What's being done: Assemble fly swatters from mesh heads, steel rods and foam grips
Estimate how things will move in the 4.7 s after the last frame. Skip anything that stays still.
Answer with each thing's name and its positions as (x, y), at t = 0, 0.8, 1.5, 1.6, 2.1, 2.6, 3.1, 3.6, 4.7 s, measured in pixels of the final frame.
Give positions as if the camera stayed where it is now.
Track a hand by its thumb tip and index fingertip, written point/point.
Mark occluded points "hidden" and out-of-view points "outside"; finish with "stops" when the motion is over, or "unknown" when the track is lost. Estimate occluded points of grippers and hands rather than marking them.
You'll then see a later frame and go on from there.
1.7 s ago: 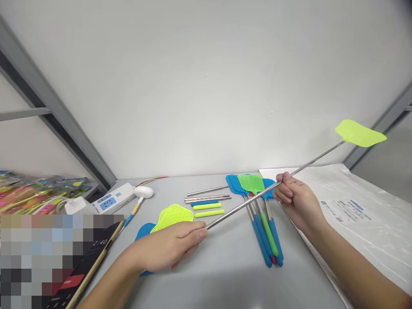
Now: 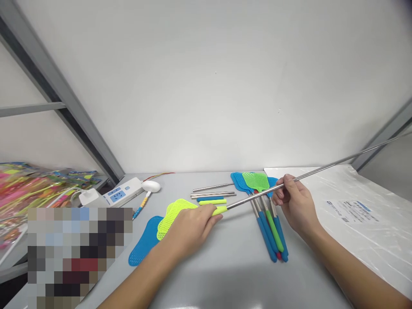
yellow-green telescopic fly swatter: (297, 179) (301, 183) (271, 182) (269, 183) (247, 187) (245, 190) (255, 195) (245, 191) (247, 195)
left hand: (218, 215)/(210, 223) (224, 222)/(220, 226) (193, 200)/(175, 210) (190, 199)/(171, 210) (177, 191)/(158, 209) (197, 195)/(178, 213) (218, 207)/(201, 222) (213, 205)/(198, 221) (213, 210)/(214, 224)
right hand: (287, 176)/(280, 184) (259, 197)/(251, 203) (329, 166)/(319, 170) (335, 167)/(327, 170) (330, 170)/(328, 176) (299, 172)/(295, 179) (281, 179)/(270, 186) (275, 179)/(262, 179) (288, 173)/(285, 173)

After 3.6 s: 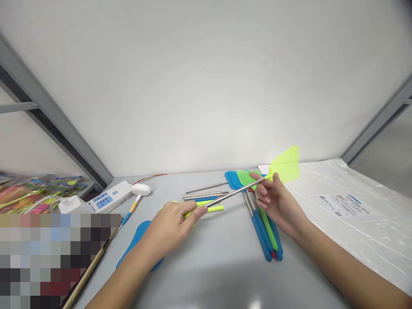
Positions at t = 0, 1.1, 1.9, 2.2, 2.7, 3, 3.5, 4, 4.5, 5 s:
yellow-green telescopic fly swatter: (238, 191) (240, 195) (239, 206) (236, 206) (230, 201) (218, 195) (207, 197) (231, 206) (255, 196) (255, 197)
left hand: (205, 208)/(189, 225) (204, 213)/(206, 227) (222, 226)/(222, 226) (220, 220)/(217, 235) (216, 215)/(222, 229) (214, 211)/(217, 214) (222, 216)/(229, 219) (217, 211)/(229, 217) (222, 217)/(228, 228) (222, 216)/(228, 228)
right hand: (268, 177)/(255, 178) (281, 170)/(278, 170) (261, 184)/(258, 186) (259, 187)/(255, 184) (257, 189)/(253, 192) (241, 219)/(246, 228) (222, 240)/(228, 235) (248, 239)/(247, 233) (265, 210)/(266, 212) (264, 212)/(265, 209)

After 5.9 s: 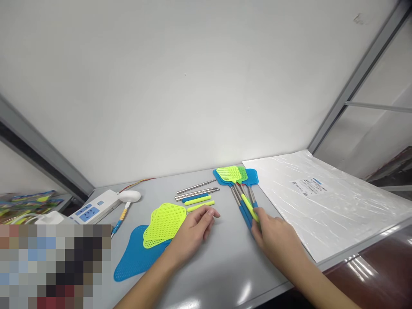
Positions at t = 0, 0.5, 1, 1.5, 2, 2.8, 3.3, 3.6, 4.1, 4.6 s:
yellow-green foam grip: (200, 205) (200, 205) (200, 205) (200, 205) (200, 205) (212, 226) (206, 217) (200, 215) (206, 224) (205, 225)
telescopic steel rod: (196, 186) (196, 186) (196, 186) (196, 186) (196, 186) (195, 189) (223, 178) (225, 194) (222, 208) (218, 213)
left hand: (213, 209)/(218, 218) (240, 217)/(241, 204) (250, 213)/(254, 206) (251, 217)/(253, 207) (213, 233)/(213, 215) (213, 230)/(211, 224) (206, 222)/(208, 217) (201, 217)/(205, 212) (209, 226)/(213, 220) (211, 223)/(212, 224)
right hand: (258, 221)/(256, 218) (256, 226)/(256, 223) (259, 227)/(257, 222) (260, 227)/(257, 223) (232, 212)/(231, 214) (201, 184)/(201, 186) (226, 178)/(230, 180) (232, 192)/(235, 189) (224, 208)/(224, 207) (223, 210)/(223, 213)

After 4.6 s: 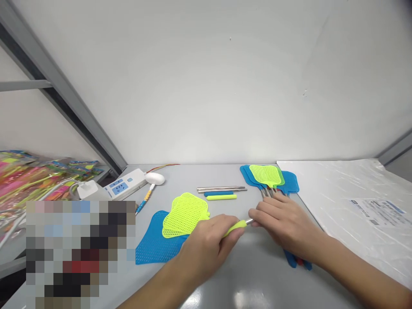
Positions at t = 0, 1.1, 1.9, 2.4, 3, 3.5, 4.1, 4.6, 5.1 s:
yellow-green foam grip: (230, 228) (210, 236) (163, 230) (130, 281) (143, 292) (207, 271) (207, 267) (212, 268) (212, 269)
telescopic steel rod: (251, 221) (238, 233) (172, 209) (132, 222) (148, 227) (226, 233) (231, 241) (236, 248) (238, 248)
yellow-green mesh swatter head: (187, 212) (187, 212) (187, 212) (186, 216) (187, 215) (273, 172) (286, 204) (287, 208) (289, 210)
left hand: (240, 231)/(241, 230) (173, 184)/(209, 194) (167, 226)/(174, 231) (132, 240)/(149, 245) (150, 247)/(162, 256) (225, 253)/(228, 264) (223, 261)/(227, 249) (225, 266)/(230, 252) (225, 269)/(229, 252)
right hand: (256, 217)/(255, 220) (253, 231)/(241, 235) (193, 203)/(181, 192) (176, 254)/(176, 215) (194, 226)/(185, 227) (288, 180)/(280, 169) (289, 217)/(274, 226) (291, 219)/(279, 238) (293, 221)/(282, 242)

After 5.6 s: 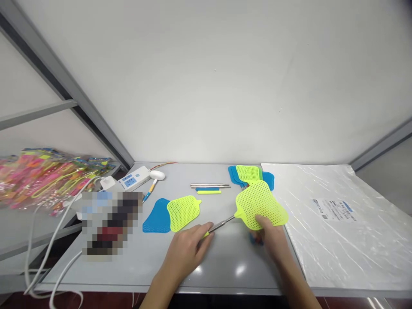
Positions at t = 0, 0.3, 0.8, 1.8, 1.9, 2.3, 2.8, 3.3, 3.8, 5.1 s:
telescopic steel rod: (221, 224) (223, 224) (213, 229) (218, 192) (219, 193) (220, 195) (218, 207) (237, 198) (231, 197) (240, 190)
yellow-green mesh swatter head: (259, 206) (261, 200) (253, 212) (242, 166) (243, 167) (241, 168) (239, 176) (268, 161) (266, 153) (281, 140)
left hand: (210, 236)/(213, 227) (211, 235)/(214, 226) (203, 241)/(210, 232) (216, 195)/(214, 208) (217, 195)/(214, 208) (217, 198)/(217, 210) (222, 199)/(224, 212) (227, 205)/(225, 220) stops
right hand: (254, 213)/(252, 221) (253, 207)/(252, 222) (237, 221)/(242, 243) (233, 178)/(233, 182) (233, 178)/(235, 186) (231, 179)/(238, 193) (223, 189)/(226, 198) (252, 169)/(257, 178) (236, 179)/(237, 191) (246, 174)/(240, 187)

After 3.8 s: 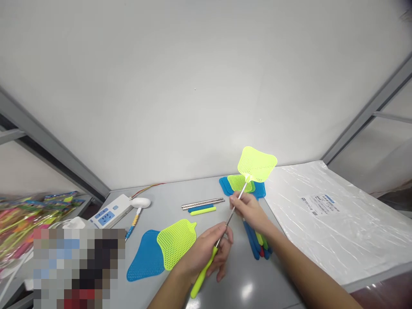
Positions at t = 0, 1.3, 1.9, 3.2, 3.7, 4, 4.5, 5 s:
yellow-green foam grip: (203, 273) (199, 281) (200, 278) hidden hidden (143, 294) (144, 290) (146, 263)
telescopic steel rod: (231, 215) (238, 206) (238, 207) (270, 191) (271, 218) (268, 219) (277, 221) (281, 229)
yellow-green mesh swatter head: (257, 164) (269, 151) (267, 154) (374, 120) outside (396, 158) (385, 167) (372, 202)
left hand: (225, 224)/(233, 240) (227, 225)/(231, 243) (229, 227)/(230, 244) (220, 234)/(212, 250) (191, 279)/(185, 294) (183, 279)/(182, 283) (180, 275)/(176, 282) (123, 260)/(128, 254)
right hand: (232, 195)/(235, 207) (242, 188)/(238, 203) (244, 187)/(242, 197) (283, 176)/(276, 182) (295, 195)/(288, 201) (289, 202)/(281, 206) (268, 220)/(260, 226) (272, 221)/(265, 225)

